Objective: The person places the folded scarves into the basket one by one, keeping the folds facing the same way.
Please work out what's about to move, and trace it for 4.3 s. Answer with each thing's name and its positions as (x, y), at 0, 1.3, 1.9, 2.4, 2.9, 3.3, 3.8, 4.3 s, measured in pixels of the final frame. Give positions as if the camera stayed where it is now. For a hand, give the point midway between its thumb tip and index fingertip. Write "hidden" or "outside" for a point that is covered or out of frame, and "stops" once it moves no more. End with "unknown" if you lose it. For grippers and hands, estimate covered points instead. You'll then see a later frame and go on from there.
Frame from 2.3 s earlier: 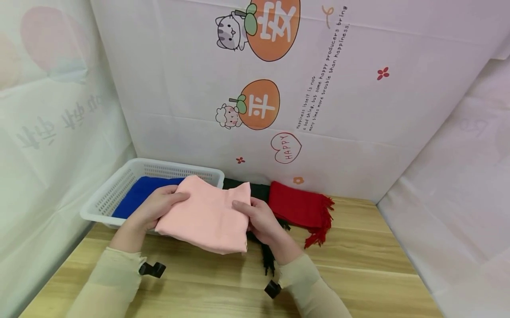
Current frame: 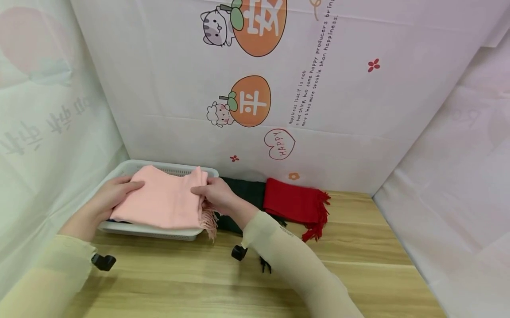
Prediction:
folded pink scarf: (162, 199) (152, 197) (150, 197) (151, 196) stops
left hand: (148, 178) (132, 177) (130, 177) (132, 178) (132, 179) (132, 180) stops
right hand: (196, 188) (185, 185) (182, 185) (182, 186) (181, 190) (181, 190) (182, 192) (184, 194)

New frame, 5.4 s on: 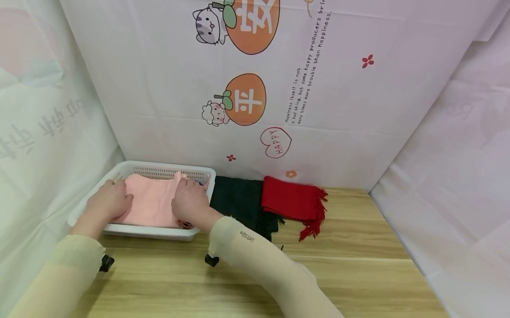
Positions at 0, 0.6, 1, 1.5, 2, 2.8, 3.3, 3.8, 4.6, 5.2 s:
left hand: (130, 191) (137, 195) (148, 193) (156, 193) (167, 196) (187, 202) (201, 207) (212, 208) (229, 209) (245, 207)
right hand: (184, 191) (185, 198) (188, 201) (193, 205) (202, 210) (224, 215) (237, 219) (249, 218) (268, 215) (278, 211)

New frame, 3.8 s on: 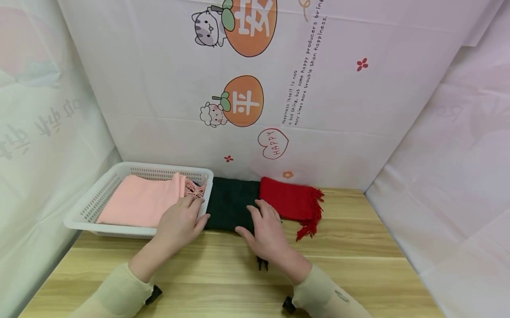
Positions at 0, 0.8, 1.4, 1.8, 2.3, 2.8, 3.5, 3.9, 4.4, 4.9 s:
left hand: (210, 208) (227, 209) (243, 207) (253, 206) (258, 203) (263, 198) (261, 198) (261, 198) (264, 198) (268, 198)
right hand: (247, 218) (266, 215) (276, 211) (284, 206) (297, 201) (304, 200) (310, 200) (313, 200) (315, 202) (317, 200)

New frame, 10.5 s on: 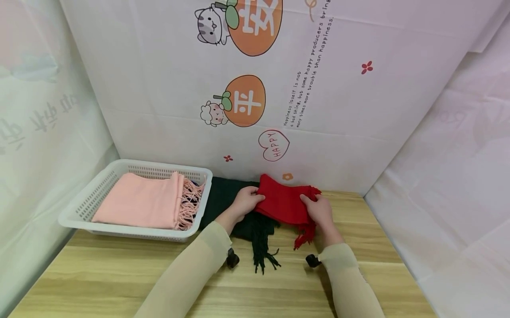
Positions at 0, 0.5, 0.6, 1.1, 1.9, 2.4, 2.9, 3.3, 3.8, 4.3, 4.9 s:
folded red scarf: (284, 201) (283, 200) (282, 200) (277, 201) (272, 201) (267, 201) (261, 201) (253, 202) (246, 202) (240, 202) (231, 202)
left hand: (269, 194) (267, 192) (266, 192) (261, 194) (254, 193) (249, 192) (242, 192) (235, 192) (226, 190) (217, 188) (209, 191)
right hand: (313, 195) (311, 193) (310, 193) (303, 193) (297, 193) (293, 193) (287, 194) (280, 195) (275, 197) (270, 198) (262, 199)

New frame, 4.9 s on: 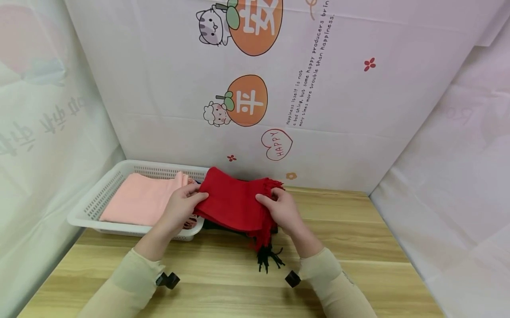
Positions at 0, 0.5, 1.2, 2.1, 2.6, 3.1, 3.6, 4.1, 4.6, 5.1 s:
folded red scarf: (234, 201) (227, 200) (216, 198) (192, 193) (179, 190) (165, 188) (156, 189) (153, 189) (149, 189) (143, 190)
left hand: (213, 190) (205, 189) (193, 185) (167, 181) (155, 177) (140, 175) (131, 177) (130, 178) (125, 179) (121, 179)
right hand: (264, 198) (259, 198) (248, 197) (225, 191) (215, 189) (203, 187) (194, 188) (190, 188) (185, 189) (179, 189)

